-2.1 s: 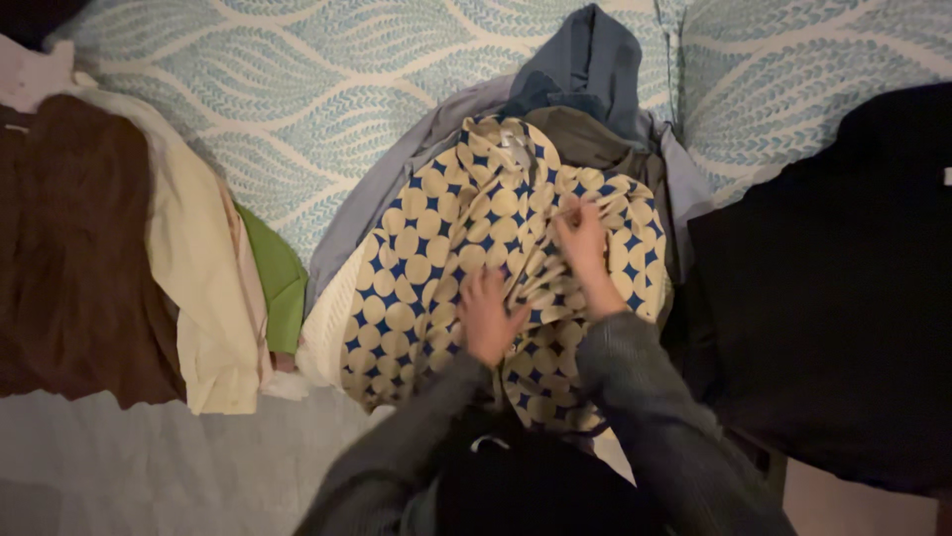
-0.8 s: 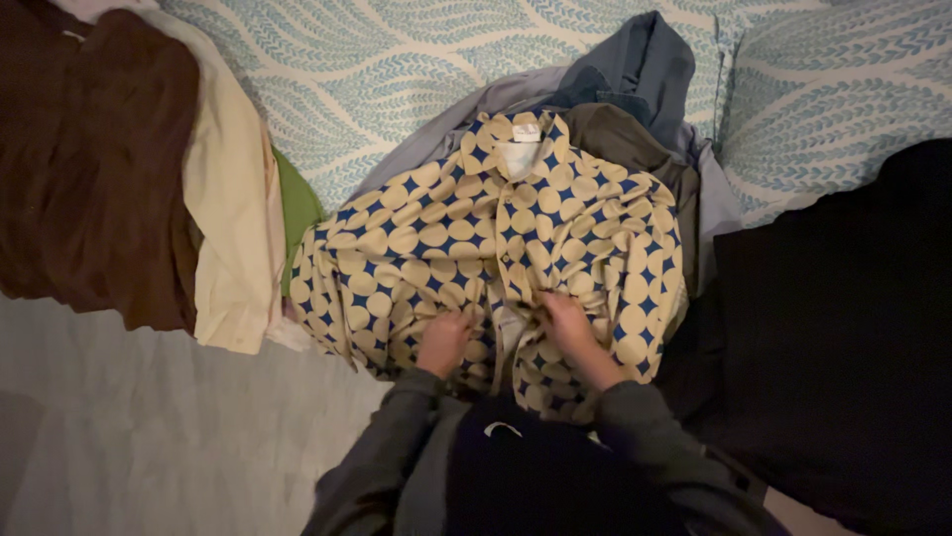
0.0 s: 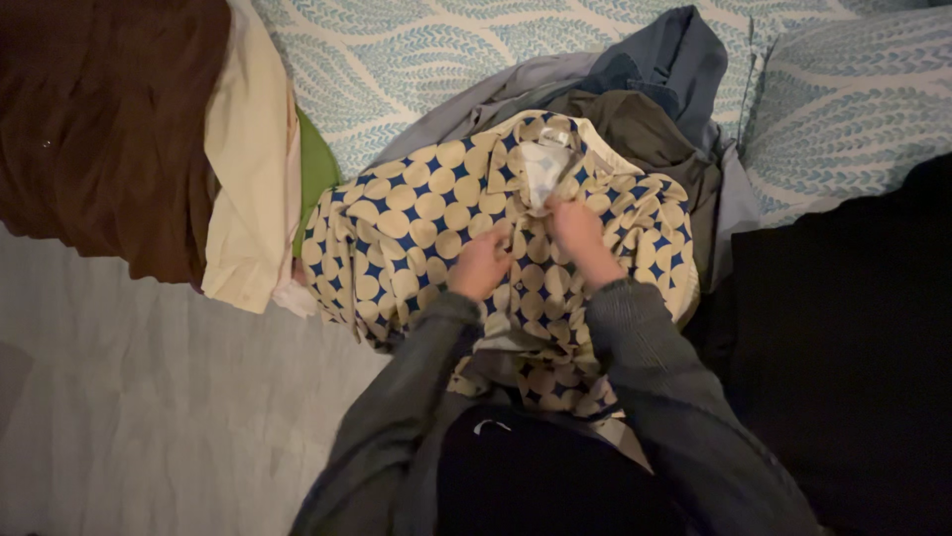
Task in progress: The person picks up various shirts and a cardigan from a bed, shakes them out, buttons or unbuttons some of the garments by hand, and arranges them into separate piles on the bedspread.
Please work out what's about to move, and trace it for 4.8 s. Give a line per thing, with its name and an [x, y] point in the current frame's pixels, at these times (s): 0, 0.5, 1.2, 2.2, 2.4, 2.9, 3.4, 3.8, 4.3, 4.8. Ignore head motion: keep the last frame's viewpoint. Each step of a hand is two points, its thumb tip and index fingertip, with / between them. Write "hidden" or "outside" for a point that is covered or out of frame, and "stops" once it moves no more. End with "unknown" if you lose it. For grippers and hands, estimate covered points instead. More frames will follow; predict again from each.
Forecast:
beige and blue patterned shirt: [509, 265] [501, 253] [499, 249] [502, 247] [505, 256] [501, 269] [504, 267] [504, 275] [507, 284] [510, 288]
left hand: [512, 252]/[506, 238] [493, 189]/[510, 180] [495, 170]/[505, 162] [505, 158]/[509, 151] [496, 205]/[498, 195] [504, 219]/[492, 205] [505, 212]/[496, 213] [510, 233]/[504, 229] [511, 245]/[508, 244] [516, 249]/[516, 244]
right hand: [553, 218]/[550, 196] [551, 204]/[541, 201] [534, 187]/[528, 181] [532, 172]/[527, 159] [535, 194]/[537, 187] [516, 217]/[517, 214] [521, 216]/[525, 212] [519, 235]/[523, 232] [523, 249]/[523, 246] [527, 245]/[529, 242]

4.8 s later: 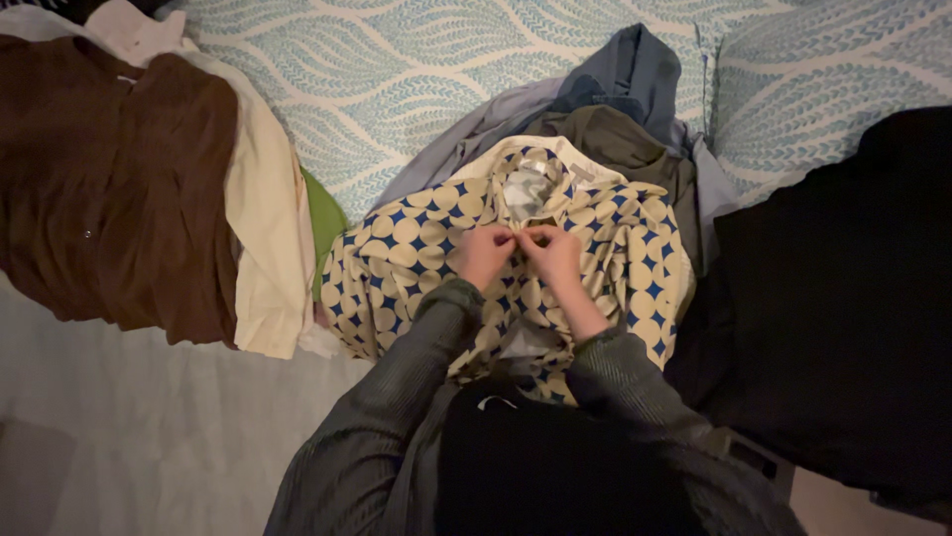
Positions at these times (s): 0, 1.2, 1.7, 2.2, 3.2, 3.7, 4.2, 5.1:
beige and blue patterned shirt: [513, 278] [502, 255] stops
left hand: [514, 241]/[514, 236] [508, 272]/[498, 263] [502, 285]/[482, 256] [489, 292]/[486, 287] [496, 278]/[496, 277] [500, 283]/[495, 279] [502, 286]/[497, 283] [491, 321]/[484, 309]
right hand: [525, 235]/[526, 233] [521, 265]/[518, 256] [516, 270]/[519, 267] [505, 280]/[504, 273] [505, 273]/[506, 275] [507, 270]/[507, 278] [508, 273]/[517, 277] [518, 302]/[510, 287]

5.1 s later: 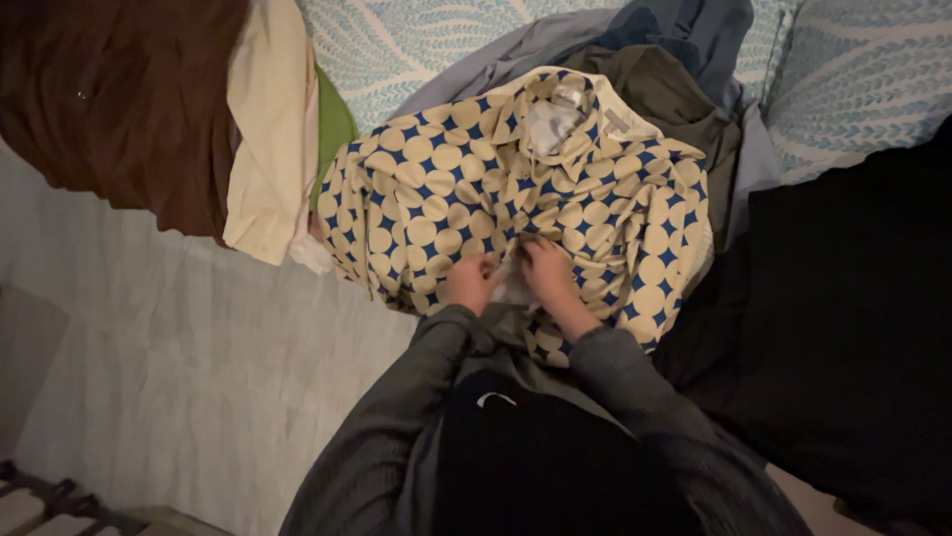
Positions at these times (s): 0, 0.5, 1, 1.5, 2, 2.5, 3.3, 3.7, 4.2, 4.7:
beige and blue patterned shirt: [518, 211] [517, 206] [520, 206] [520, 204] [518, 202] [520, 202] [503, 229] [495, 238] [437, 271] [412, 304]
left hand: [497, 271]/[491, 258] [496, 272]/[492, 270] [503, 268]/[498, 266] [505, 268]/[507, 268] [518, 271]/[514, 268] [514, 259]/[518, 264] [441, 111]/[447, 89] [446, 119]/[451, 112] [264, 139]/[279, 131] [193, 88]/[227, 93]
right hand: [528, 258]/[523, 240] [520, 271]/[522, 266] [517, 267]/[521, 262] [520, 270]/[521, 265] [529, 258]/[539, 253] [525, 254]/[537, 249] [636, 179]/[638, 175] [629, 268]/[666, 250] [660, 284]/[670, 270] [707, 321]/[698, 307]

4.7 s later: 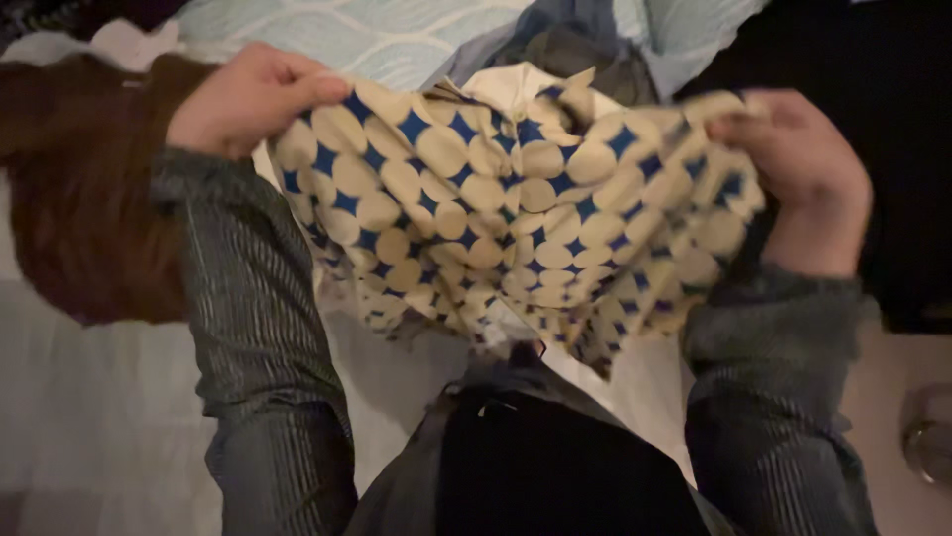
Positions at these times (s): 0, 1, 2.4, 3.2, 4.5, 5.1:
beige and blue patterned shirt: [513, 216] [512, 182] [506, 188] [514, 182] [511, 182] [515, 175]
left hand: [335, 96]/[346, 104] [528, 236]/[522, 235] [533, 240]/[527, 241] [548, 256]/[530, 249] [531, 283]/[529, 288] [543, 267]/[537, 268]
right hand: [716, 127]/[706, 126] [535, 236]/[535, 232] [535, 242]/[537, 245] [568, 281]/[574, 278] [544, 281]/[543, 279] [543, 268]/[546, 271]

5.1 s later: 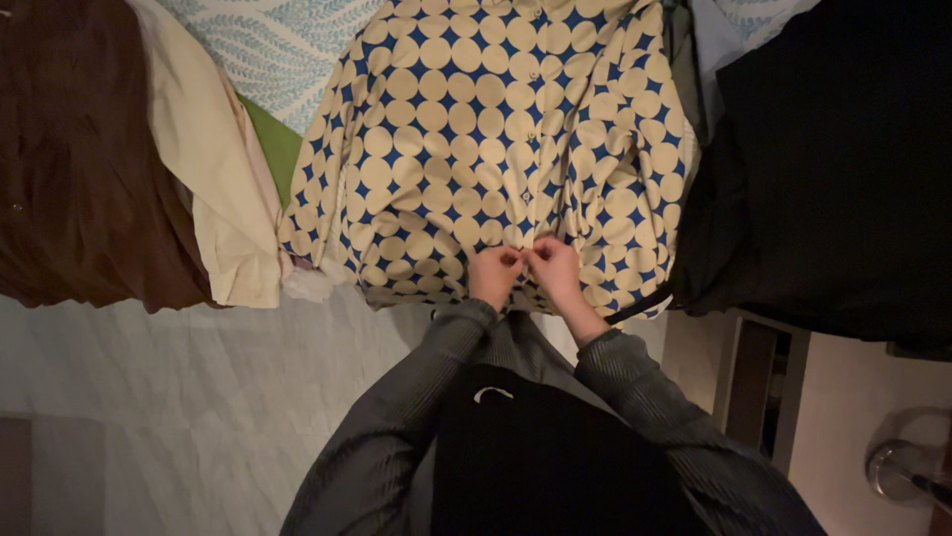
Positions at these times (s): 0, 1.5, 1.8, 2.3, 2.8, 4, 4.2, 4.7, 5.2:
beige and blue patterned shirt: [503, 134] [489, 151] [487, 150] [504, 134] [501, 129] [500, 156] [498, 142] [503, 148] [510, 185]
left hand: [522, 258]/[517, 256] [330, 176]/[319, 182] [314, 99]/[302, 89] [492, 260]/[462, 244] [455, 314]/[454, 302] [386, 253]/[369, 237] [410, 299]/[394, 283] [393, 217]/[370, 199] [505, 107]/[517, 87]
right hand: [526, 251]/[530, 254] [632, 165]/[627, 170] [688, 104]/[697, 100] [508, 290]/[517, 267] [549, 289]/[552, 281] [638, 49]/[640, 35] outside [625, 7]/[634, 2] [648, 231]/[635, 201]

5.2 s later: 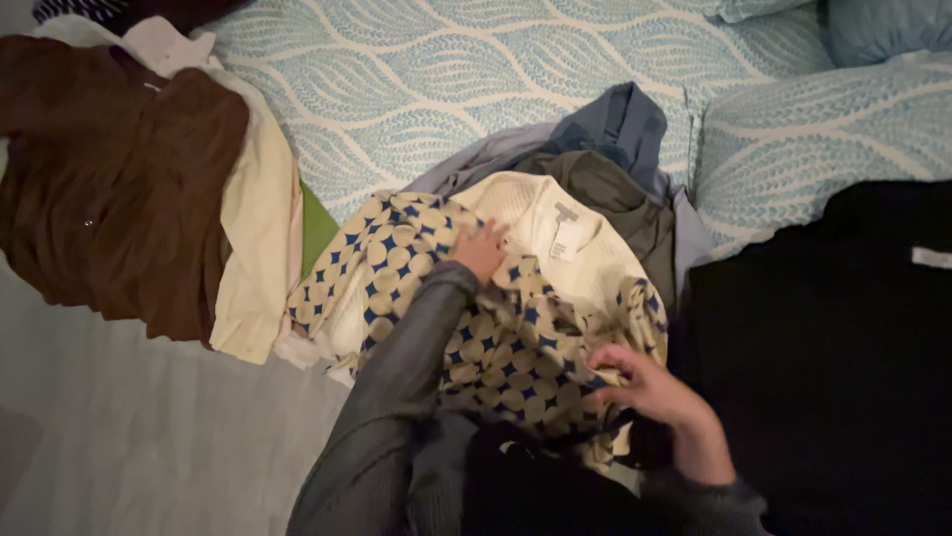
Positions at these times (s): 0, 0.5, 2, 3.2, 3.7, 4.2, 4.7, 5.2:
beige and blue patterned shirt: [483, 325] [480, 375] outside outside outside outside outside outside
left hand: [495, 257]/[509, 244] [394, 319]/[393, 301] outside outside outside outside [14, 370]/[34, 355] [211, 382]/[218, 368]
right hand: [593, 399]/[585, 369] [633, 332]/[636, 311] outside outside [19, 142]/[14, 107] [26, 306]/[38, 271] [127, 459]/[178, 443] outside

